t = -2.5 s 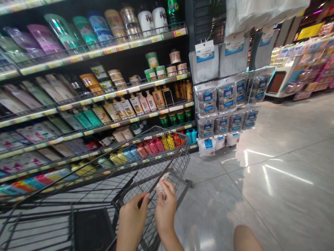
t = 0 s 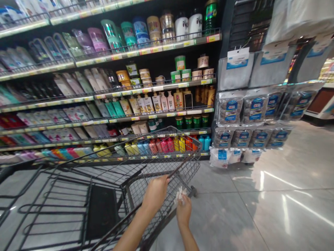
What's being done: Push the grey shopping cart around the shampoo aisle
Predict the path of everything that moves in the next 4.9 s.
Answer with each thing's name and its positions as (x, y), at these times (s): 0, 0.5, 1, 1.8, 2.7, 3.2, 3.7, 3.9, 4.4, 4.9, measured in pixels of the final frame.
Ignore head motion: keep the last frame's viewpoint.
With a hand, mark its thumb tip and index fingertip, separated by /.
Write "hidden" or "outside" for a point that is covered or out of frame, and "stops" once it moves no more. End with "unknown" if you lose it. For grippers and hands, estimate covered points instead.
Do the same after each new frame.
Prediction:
grey wire shopping cart: (117, 190) (107, 198) (107, 196) (111, 197) (114, 196) (113, 199) (110, 204) stops
crumpled white wipe: (180, 196) (178, 202) (177, 201) (174, 199) (183, 200) (182, 195) (179, 192) (176, 188) (176, 183) (174, 182)
left hand: (166, 180)/(169, 184) (156, 186)/(158, 192) (154, 186)/(155, 191) (155, 188)/(157, 190) (156, 187)/(157, 191) stops

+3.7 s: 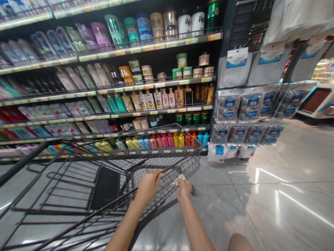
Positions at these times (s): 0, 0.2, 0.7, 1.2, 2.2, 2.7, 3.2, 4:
grey wire shopping cart: (119, 187) (118, 188) (117, 187) (119, 186) (127, 177) (128, 177) (126, 179) (119, 182)
crumpled white wipe: (178, 181) (176, 177) (176, 172) (175, 170) (182, 183) (187, 189) (185, 185) (181, 176)
right hand: (181, 172)/(180, 174) (176, 172)/(176, 175) (174, 171)/(174, 171) (174, 175)/(172, 169) (180, 187)/(179, 182) (188, 184)/(188, 186) unknown

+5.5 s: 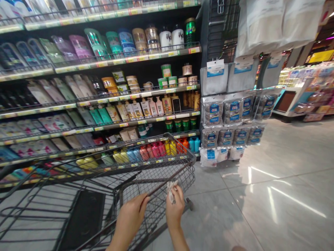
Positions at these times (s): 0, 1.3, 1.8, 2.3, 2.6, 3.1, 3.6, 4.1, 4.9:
grey wire shopping cart: (107, 202) (110, 200) (109, 203) (109, 206) (107, 207) (107, 206) (111, 204) (116, 197) (121, 195)
crumpled white wipe: (172, 190) (186, 198) (184, 196) (183, 193) (181, 190) (176, 184) (175, 181) (179, 187) (182, 194)
left hand: (147, 197)/(148, 196) (148, 201)/(148, 199) (148, 200)/(148, 198) (159, 190)/(161, 182) (158, 188)/(163, 180) (157, 191)/(163, 180) (159, 187)/(163, 180) (159, 189)/(163, 183) (165, 187)/(163, 184)
right hand: (172, 194)/(169, 189) (185, 195)/(186, 195) (180, 196)/(181, 194) (180, 191)/(180, 191) (177, 188)/(178, 185) (172, 182)/(174, 177) (171, 181)/(174, 175) (179, 190)/(176, 186) (181, 195)/(180, 193)

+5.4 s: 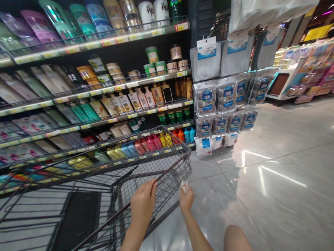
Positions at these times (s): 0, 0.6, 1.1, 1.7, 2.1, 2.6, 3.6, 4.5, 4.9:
grey wire shopping cart: (104, 200) (101, 202) (98, 205) (97, 208) (98, 207) (103, 204) (108, 198) (103, 203) (98, 208)
crumpled white wipe: (184, 185) (183, 185) (179, 180) (179, 178) (178, 175) (182, 169) (184, 184) (186, 185) (187, 183)
right hand: (182, 186)/(183, 187) (183, 180)/(183, 180) (179, 174)/(180, 176) (177, 176)/(179, 173) (176, 173)/(177, 170) (175, 178)/(171, 172) (182, 190)/(179, 188) (188, 179)/(188, 179) (189, 174)/(188, 173)

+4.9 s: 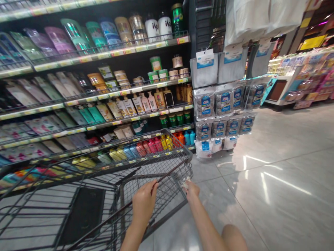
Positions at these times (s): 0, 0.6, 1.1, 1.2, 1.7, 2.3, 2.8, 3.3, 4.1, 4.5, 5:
grey wire shopping cart: (106, 199) (110, 199) (112, 195) (112, 194) (115, 187) (114, 192) (115, 191) stops
crumpled white wipe: (186, 183) (183, 171) (181, 167) (181, 167) (185, 174) (180, 175) (183, 165) (185, 176) (189, 153) (193, 155) (188, 171)
left hand: (156, 184)/(157, 182) (158, 183)/(158, 173) (169, 172)/(171, 167) (168, 172)/(170, 166) (166, 174)/(169, 166) (165, 177)/(169, 169) (165, 178)/(169, 169) (164, 179)/(169, 169) (164, 182)/(170, 172) stops
right hand: (188, 175)/(188, 174) (182, 171)/(182, 167) (178, 173)/(175, 169) (179, 175)/(175, 171) (186, 180)/(185, 175) (183, 182)/(177, 173) (182, 173)/(183, 163) (186, 181)/(182, 175) (192, 166)/(184, 158) (195, 160)/(189, 155) (185, 172)/(186, 165)

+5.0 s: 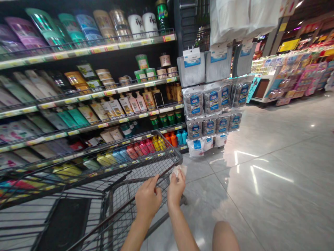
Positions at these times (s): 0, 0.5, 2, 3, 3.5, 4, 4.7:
crumpled white wipe: (178, 172) (180, 174) (183, 188) (186, 173) (184, 173) (176, 187) (183, 172)
right hand: (175, 174)/(177, 167) (177, 182)/(175, 173) (184, 182)/(184, 182) (187, 172)/(189, 171) (180, 177)/(183, 170) (177, 185)/(177, 182) (181, 177)/(182, 166)

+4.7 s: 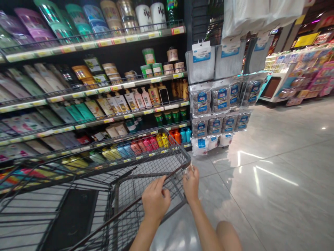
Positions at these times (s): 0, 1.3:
crumpled white wipe: (188, 171) (190, 192)
right hand: (186, 175)/(187, 165) (189, 193)/(189, 188)

